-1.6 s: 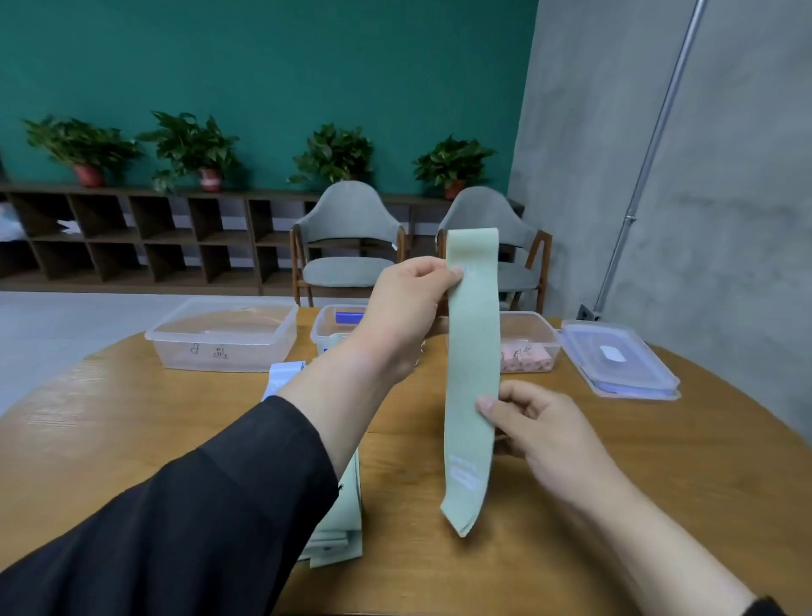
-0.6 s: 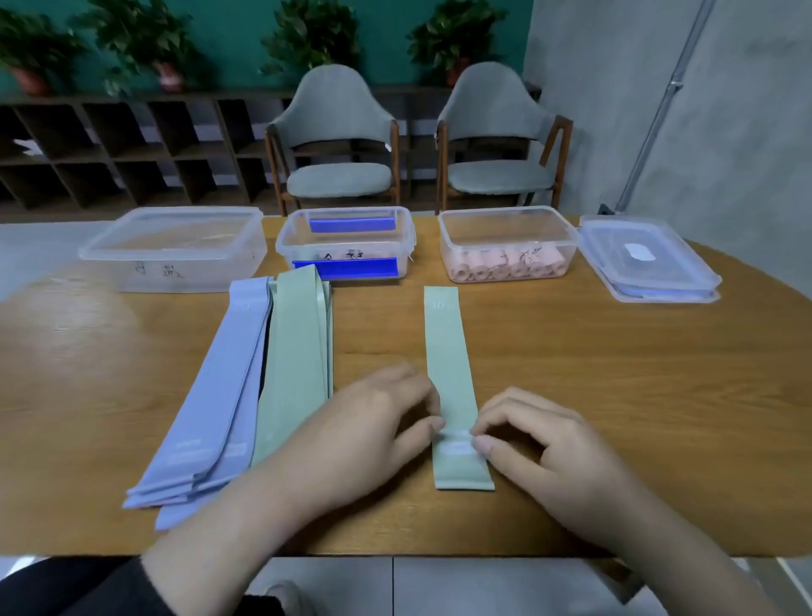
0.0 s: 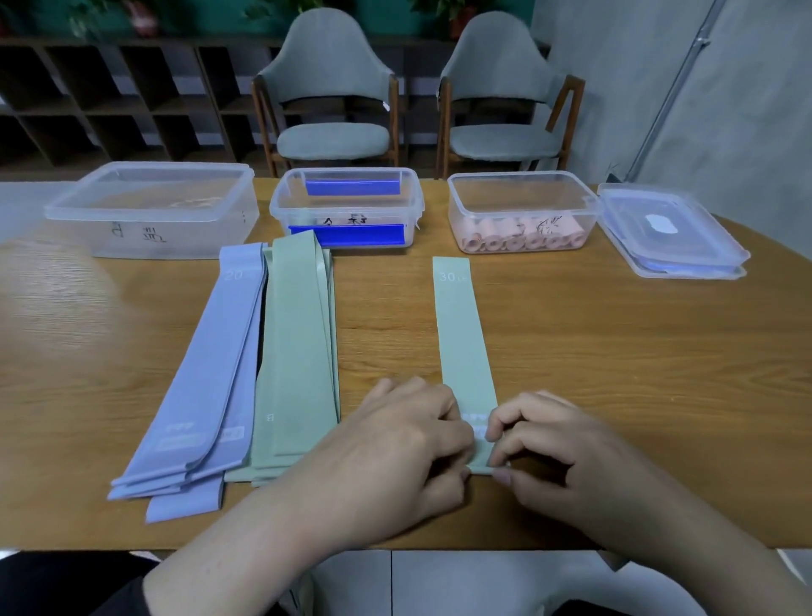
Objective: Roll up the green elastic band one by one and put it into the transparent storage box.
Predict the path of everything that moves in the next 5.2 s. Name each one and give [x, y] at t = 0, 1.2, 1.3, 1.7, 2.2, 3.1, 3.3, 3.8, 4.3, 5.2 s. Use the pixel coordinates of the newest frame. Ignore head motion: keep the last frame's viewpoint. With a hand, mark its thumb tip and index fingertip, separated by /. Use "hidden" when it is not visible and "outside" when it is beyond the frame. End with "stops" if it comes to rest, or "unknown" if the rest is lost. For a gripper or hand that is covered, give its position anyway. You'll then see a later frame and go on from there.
green elastic band: [462, 362] [464, 355] [464, 353] [465, 355] [464, 350] [464, 346] [462, 343] [462, 348] [463, 350] [463, 355]
left hand: [468, 466]/[451, 471] [462, 449]/[456, 446] [460, 440]/[452, 442] [462, 442]/[447, 447] [464, 445]/[459, 433] [456, 416]/[452, 423] [454, 411]/[452, 403] [455, 418]/[454, 411] stops
right hand: [496, 476]/[496, 480] [495, 441]/[483, 452] [494, 443]/[481, 446] [494, 449]/[481, 450] [491, 431]/[480, 434] [491, 416]/[475, 418] [484, 431]/[473, 409] [483, 417]/[464, 403] [487, 419]/[467, 409] [486, 427]/[467, 400]

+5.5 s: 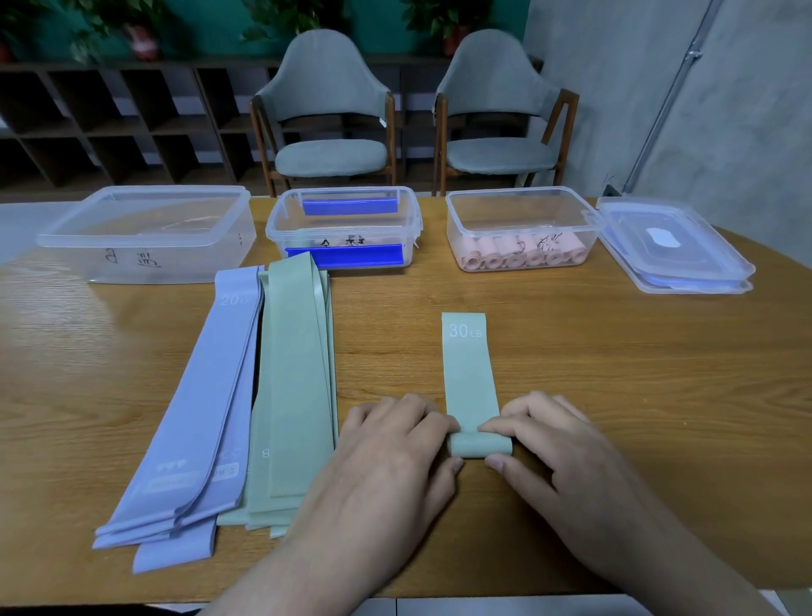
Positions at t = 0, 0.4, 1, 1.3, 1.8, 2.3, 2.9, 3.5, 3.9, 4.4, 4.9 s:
green elastic band: [469, 387] [470, 392] [469, 396] [470, 399] [470, 404] [470, 407] [472, 414] [471, 422] [472, 427] [478, 433] [478, 425]
left hand: [460, 457]/[457, 434] [460, 461]/[455, 435] [459, 451]/[457, 435] [460, 455]/[455, 433] [461, 453]/[458, 430] [459, 453]/[455, 423] [456, 449]/[456, 429] [460, 458]/[454, 423] [460, 461]/[453, 422] [459, 454]/[456, 427] [462, 422]/[459, 402]
right hand: [490, 458]/[475, 437] [488, 463]/[477, 441] [488, 464]/[475, 429] [489, 461]/[474, 429] [487, 468]/[477, 430] [489, 460]/[476, 430] [492, 460]/[476, 420] [492, 460]/[475, 428] [492, 459]/[476, 426] [490, 456]/[478, 428] [491, 438]/[481, 419]

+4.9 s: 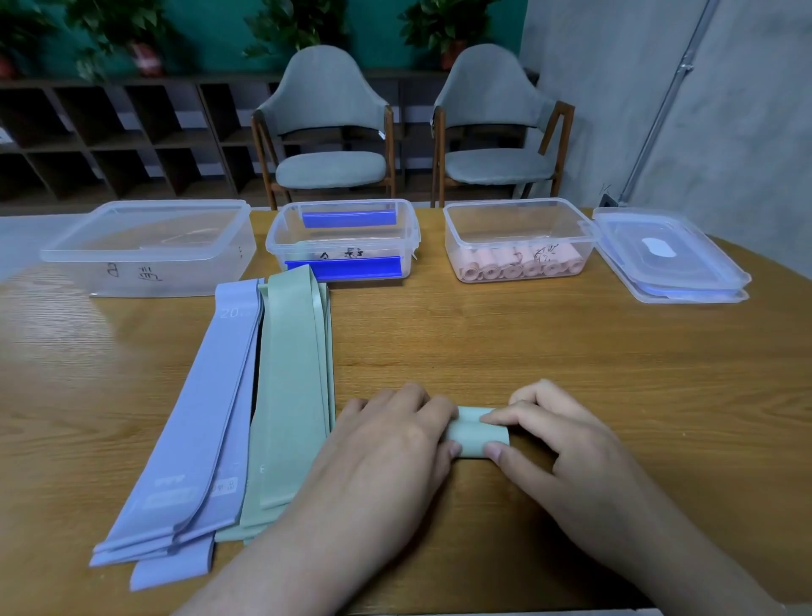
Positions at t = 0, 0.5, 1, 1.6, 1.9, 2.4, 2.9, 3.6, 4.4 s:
green elastic band: [477, 437] [479, 414] [467, 390] [441, 389] [360, 279] [325, 217] [318, 250] [318, 251] [325, 253]
left hand: [461, 434]/[458, 413] [470, 403]/[465, 398] [461, 397]/[469, 354] [438, 369]/[440, 349] [330, 237]/[336, 243] [251, 268]/[270, 228] [259, 270]/[266, 218] [259, 270]/[264, 219] [261, 269]/[272, 224]
right hand: [490, 450]/[480, 431] [486, 423]/[474, 404] [466, 417]/[465, 383] [450, 400]/[447, 369] [377, 283]/[373, 261] [325, 215]/[340, 214] [323, 250]/[339, 241] [322, 251]/[339, 245] [333, 249]/[349, 241]

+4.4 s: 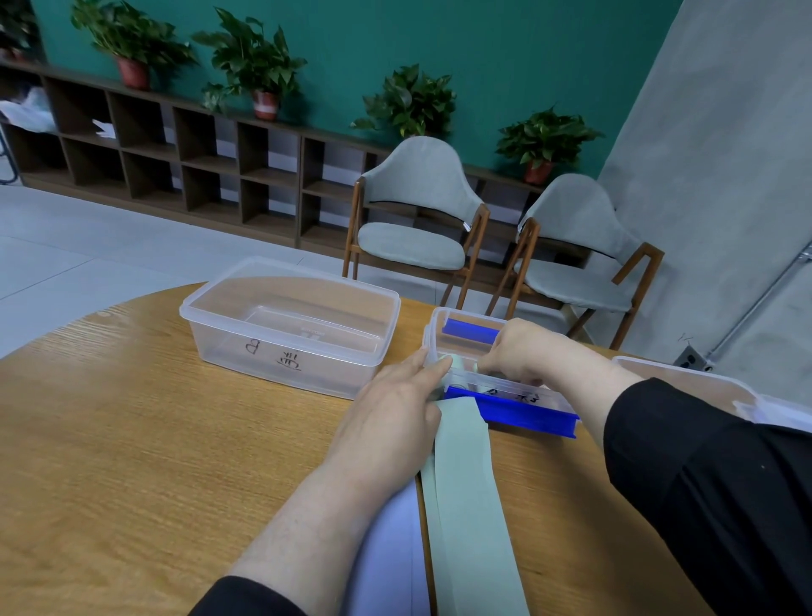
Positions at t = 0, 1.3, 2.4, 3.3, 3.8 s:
green elastic band: [472, 514] [473, 537] outside outside outside
left hand: [426, 392]/[449, 340] [455, 398]/[441, 399] [676, 436]/[638, 487] unknown
right hand: [475, 368]/[496, 363] [464, 448]/[467, 445] [651, 450]/[657, 454] outside outside

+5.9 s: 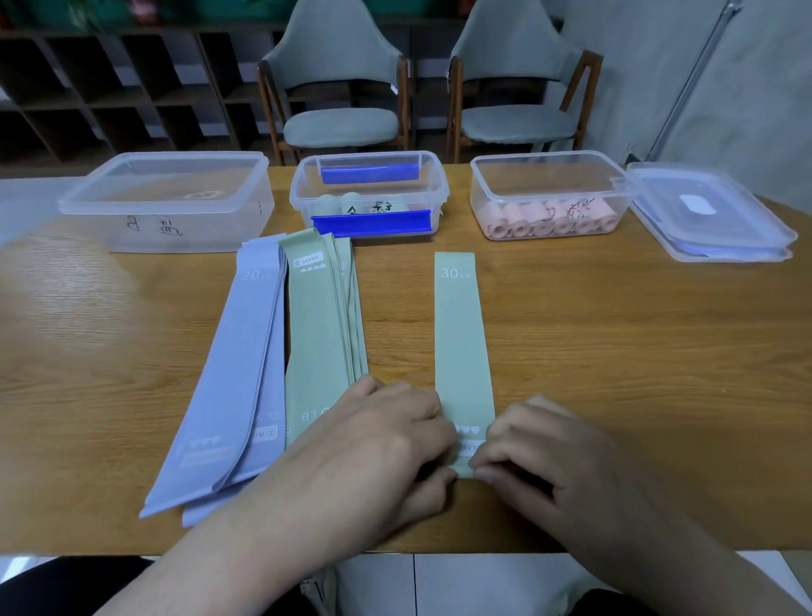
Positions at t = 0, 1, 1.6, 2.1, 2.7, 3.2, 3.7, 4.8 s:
green elastic band: [462, 362] [461, 348] [467, 348] [465, 340] [460, 347] [460, 356] [467, 362] [471, 375]
left hand: [447, 469]/[430, 462] [449, 429]/[435, 436] [453, 425]/[445, 429] [463, 428]/[457, 399] [463, 436]/[452, 412] [460, 433]/[452, 412] [456, 432]/[450, 412] [456, 422]/[451, 404]
right hand: [477, 463]/[479, 476] [478, 427]/[475, 438] [480, 439]/[474, 425] [480, 428]/[472, 410] [482, 428]/[470, 411] [487, 425]/[472, 408] [482, 433]/[468, 408] [481, 435]/[476, 414]

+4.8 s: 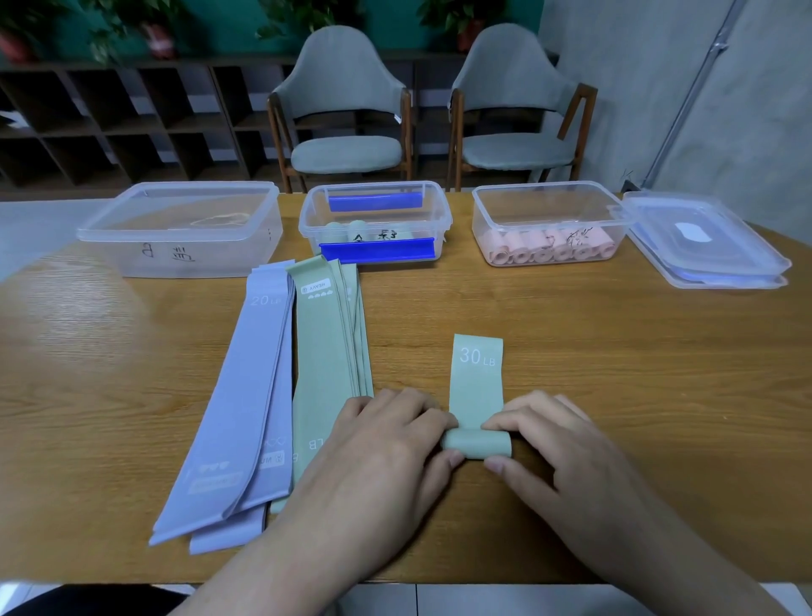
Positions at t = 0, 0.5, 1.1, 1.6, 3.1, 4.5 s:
green elastic band: [476, 401] [481, 410] [484, 422] [485, 432] [488, 406] [423, 236]
left hand: [461, 449]/[456, 430] [464, 454]/[460, 425] [465, 460]/[462, 429] [466, 460]/[460, 430] [479, 411]/[479, 375] [391, 206]/[401, 203]
right hand: [486, 462]/[481, 440] [489, 463]/[479, 442] [489, 469]/[480, 443] [485, 476]/[478, 435] [479, 421]/[468, 389] [430, 235]/[413, 228]

